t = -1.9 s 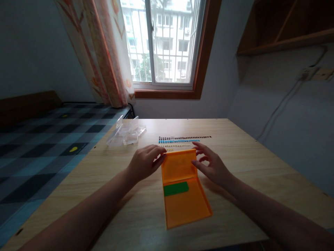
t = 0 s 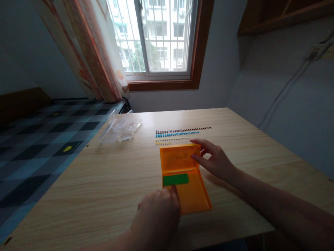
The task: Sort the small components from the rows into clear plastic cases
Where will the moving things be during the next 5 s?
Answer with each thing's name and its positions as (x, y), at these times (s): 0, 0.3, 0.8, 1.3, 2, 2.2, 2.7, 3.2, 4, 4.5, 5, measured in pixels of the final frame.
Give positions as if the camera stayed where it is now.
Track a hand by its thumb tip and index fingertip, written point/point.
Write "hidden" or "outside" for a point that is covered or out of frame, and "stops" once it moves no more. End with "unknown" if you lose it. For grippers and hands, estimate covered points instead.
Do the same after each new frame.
left hand: (162, 204)/(170, 196) (162, 204)/(169, 198) (164, 202)/(174, 192) (170, 203)/(179, 195) (173, 201)/(180, 196) (173, 201)/(180, 195) (174, 203)/(182, 196) (174, 199)/(182, 192) (176, 197)/(184, 190) stops

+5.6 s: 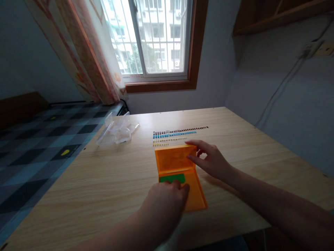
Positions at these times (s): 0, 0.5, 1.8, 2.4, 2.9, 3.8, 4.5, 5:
orange plastic case with yellow label: (180, 177) (181, 182) (173, 190) (180, 195) (214, 181) (234, 124) (224, 115) (223, 113)
left hand: (174, 201)/(183, 195) (156, 180)/(155, 176) (136, 137)/(147, 148) (134, 137)/(147, 148) (138, 139)/(151, 152) (144, 143)/(154, 157) (150, 142)/(158, 159) (151, 143)/(158, 160)
right hand: (189, 156)/(185, 144) (191, 159)/(186, 150) (185, 213)/(167, 191) (191, 203)/(179, 194) (223, 192)/(212, 182) (232, 133)/(233, 124) (222, 122)/(223, 117) (222, 118)/(225, 112)

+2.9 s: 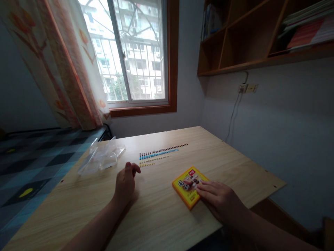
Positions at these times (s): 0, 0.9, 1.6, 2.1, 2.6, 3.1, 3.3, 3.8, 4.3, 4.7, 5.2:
orange plastic case with yellow label: (192, 187) (208, 141) (201, 134) (200, 133) (201, 133) (205, 138) (209, 140) (211, 143) stops
left hand: (129, 161)/(140, 174) (135, 165)/(143, 178) (140, 163)/(147, 179) (141, 164)/(147, 180) (141, 164)/(147, 180) (141, 164)/(147, 181) (142, 164)/(147, 181) (147, 167)/(150, 182) (149, 169)/(152, 181) (155, 172)/(153, 184) (153, 169)/(151, 182)
right hand: (204, 199)/(194, 192) (209, 148)/(209, 141) (201, 140)/(201, 135) (200, 136)/(202, 131) (201, 139)/(201, 134) (206, 144)/(207, 137) (210, 146)/(211, 140) (213, 149)/(214, 141) (208, 154)/(207, 143) (183, 169)/(180, 155) (169, 168)/(164, 152)

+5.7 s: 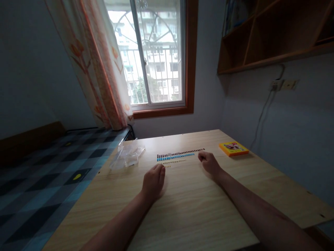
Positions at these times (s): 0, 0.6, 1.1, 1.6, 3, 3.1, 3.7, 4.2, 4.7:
small clear hinged plastic case: (131, 159) (131, 159) (131, 157) hidden (175, 190) (176, 191) stops
left hand: (164, 168)/(164, 175) (120, 152)/(119, 150) (126, 157)/(127, 153) unknown
right hand: (194, 157)/(194, 152) (192, 159)/(191, 155) (194, 156)/(194, 153) (202, 157)/(198, 160) (183, 199)/(177, 191) (184, 202)/(174, 189) (187, 208)/(172, 181) (186, 205)/(178, 188) (186, 206)/(177, 192)

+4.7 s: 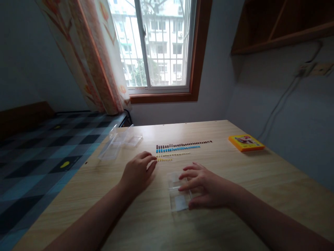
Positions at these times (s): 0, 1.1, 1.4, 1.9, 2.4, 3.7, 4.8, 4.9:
small yellow component: (157, 160) (157, 161) (156, 163) (176, 191) (176, 193) hidden (178, 199) (178, 199)
left hand: (157, 162)/(158, 163) (155, 162)/(157, 161) (154, 162)/(155, 165) (174, 192)/(175, 197) (172, 182)/(174, 186) (181, 214)/(179, 189) (181, 217)/(179, 190) (181, 218)/(180, 190)
right hand: (190, 212)/(179, 194) (190, 212)/(179, 192) (190, 213)/(179, 192) (190, 211)/(179, 192) (191, 210)/(179, 192) (181, 198)/(183, 204) (182, 199)/(183, 202) (184, 201)/(184, 204)

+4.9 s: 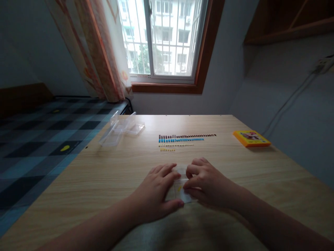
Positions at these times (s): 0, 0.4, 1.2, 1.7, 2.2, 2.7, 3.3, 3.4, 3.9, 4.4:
right hand: (185, 190)/(185, 193) (184, 193)/(183, 195) (183, 192)/(181, 195) (183, 191)/(182, 193) (182, 192)/(183, 194) (183, 191)/(182, 194) (178, 156)/(176, 157) (172, 153)/(171, 154) (160, 150)/(159, 150) (157, 154)/(156, 153)

